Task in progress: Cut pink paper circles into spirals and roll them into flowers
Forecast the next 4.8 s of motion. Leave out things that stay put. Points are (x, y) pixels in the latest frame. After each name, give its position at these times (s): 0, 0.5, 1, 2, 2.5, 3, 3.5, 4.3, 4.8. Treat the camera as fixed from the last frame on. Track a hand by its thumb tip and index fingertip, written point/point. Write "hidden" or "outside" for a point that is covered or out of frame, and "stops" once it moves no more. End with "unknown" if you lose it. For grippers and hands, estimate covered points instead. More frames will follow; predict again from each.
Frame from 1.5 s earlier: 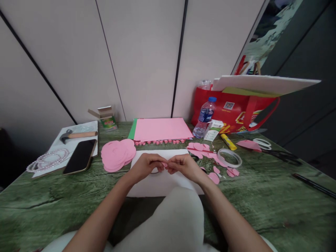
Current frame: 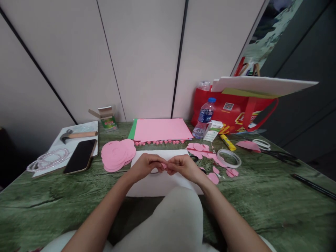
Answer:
small rolled pink paper flower: (164, 167) (164, 166) (165, 166) (164, 166) (157, 152) (164, 157) (164, 158) (165, 160) (165, 161)
left hand: (163, 166)/(169, 167) (162, 165)/(169, 167) (164, 165)/(169, 168) (163, 165)/(167, 166) (157, 152)/(160, 148) (163, 158)/(166, 155) (164, 158)/(167, 155) (166, 162)/(167, 161) (166, 162)/(166, 155)
right hand: (167, 165)/(166, 168) (167, 165)/(165, 168) (169, 166)/(166, 168) (168, 163)/(167, 167) (168, 166)/(170, 165) (170, 158)/(167, 158) (171, 158)/(168, 158) (170, 158)/(166, 158) (168, 160)/(164, 160)

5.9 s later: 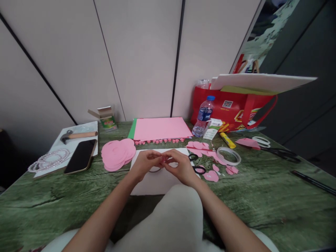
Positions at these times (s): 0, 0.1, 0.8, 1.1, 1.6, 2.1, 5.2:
small rolled pink paper flower: (164, 159) (164, 159) (168, 143) (165, 143) (171, 143) (165, 141) (165, 141)
left hand: (166, 158)/(166, 158) (166, 158)/(166, 158) (153, 151)/(153, 151) (150, 159)/(152, 157) (143, 165)/(151, 164) (141, 168)/(146, 170) (143, 177)/(147, 177)
right hand: (164, 163)/(160, 157) (164, 163)/(160, 157) (167, 144)/(167, 143) (165, 144)/(165, 143) (171, 148)/(170, 147) (159, 177)/(159, 176) unknown

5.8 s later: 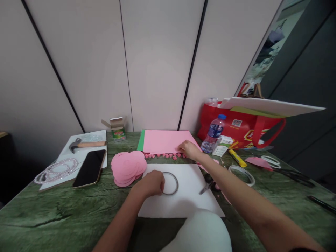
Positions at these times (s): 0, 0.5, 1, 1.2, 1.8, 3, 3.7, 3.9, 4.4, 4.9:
small rolled pink paper flower: (180, 156) (180, 156) (180, 156) (180, 156) (174, 157) (171, 159) stops
left hand: (158, 194)/(162, 195) (158, 194)/(163, 195) (158, 194)/(162, 195) (158, 194)/(163, 195) (158, 194)/(163, 195) (171, 163)/(173, 160) (173, 161)/(173, 158) (173, 161)/(173, 158) (172, 162)/(171, 159) (171, 160)/(172, 163)
right hand: (181, 150)/(179, 151) (183, 158)/(176, 155) (182, 158)/(178, 156) (181, 157)/(179, 155) (176, 159)/(174, 157) (172, 163)/(168, 156) (174, 163)/(171, 160) stops

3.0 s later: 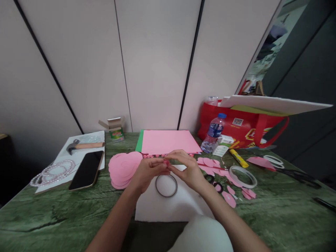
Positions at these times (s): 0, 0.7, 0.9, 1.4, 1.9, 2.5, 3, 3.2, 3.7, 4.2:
small rolled pink paper flower: (167, 162) (169, 163) (169, 164) (168, 164) (168, 165) (167, 166) (167, 165) (179, 154) (176, 157) (176, 156)
left hand: (168, 166)/(171, 162) (170, 163)/(171, 160) (171, 163)/(171, 160) (169, 164)/(169, 161) (168, 161)/(170, 165) (168, 162)/(170, 166) (168, 162)/(169, 166) (164, 160)/(164, 162) (160, 157)/(161, 159) (159, 157)/(161, 159)
right hand: (170, 165)/(165, 158) (171, 165)/(169, 162) (171, 166)/(168, 162) (170, 165)/(168, 162) (171, 166)/(169, 163) (169, 169)/(167, 167) (171, 167)/(169, 169) (180, 157)/(180, 158) (177, 158)/(178, 158) (176, 159)/(177, 160)

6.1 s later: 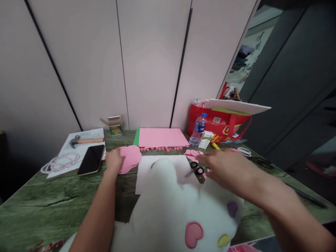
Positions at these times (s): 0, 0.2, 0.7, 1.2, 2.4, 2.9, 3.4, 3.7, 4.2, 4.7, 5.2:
white plush toy with hearts: (176, 213) (175, 219) (189, 240) (181, 243) hidden (170, 231) (182, 247) (173, 243) (175, 223) stops
pink paper spiral: (127, 159) (127, 159) (127, 157) (126, 157) (100, 117) (120, 127) (138, 136) (130, 138) (146, 132) (150, 148) (155, 152)
left hand: (124, 156)/(119, 150) (123, 156)/(121, 149) (126, 152)/(123, 148) (125, 151)/(123, 148) (97, 110)/(95, 114) unknown

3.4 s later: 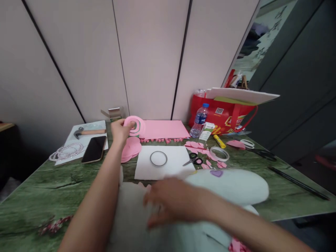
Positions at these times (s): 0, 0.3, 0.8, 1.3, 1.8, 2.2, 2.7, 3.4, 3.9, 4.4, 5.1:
white plush toy with hearts: (176, 228) (169, 223) (170, 204) stops
pink paper spiral: (134, 127) (128, 129) (142, 123) (146, 139) (152, 144) (152, 145) (154, 145) (154, 143) (168, 151) (162, 148) (162, 149)
left hand: (133, 123)/(133, 124) (127, 125)/(126, 125) (140, 118)/(139, 119) (148, 137)/(146, 139) (152, 139)/(149, 139) (153, 139)/(153, 138) (151, 136)/(155, 140) (153, 136)/(154, 139) (167, 141)/(167, 146) (157, 137)/(158, 141) (162, 140)/(163, 142)
right hand: (152, 233)/(145, 209) (203, 235)/(193, 218) (158, 134)/(160, 142) (156, 137)/(153, 140) (158, 136)/(156, 137) (158, 140)/(158, 138) (159, 140)/(160, 137) (157, 135)/(157, 133) (177, 141)/(172, 142) (166, 131)/(161, 135) (162, 138)/(162, 140)

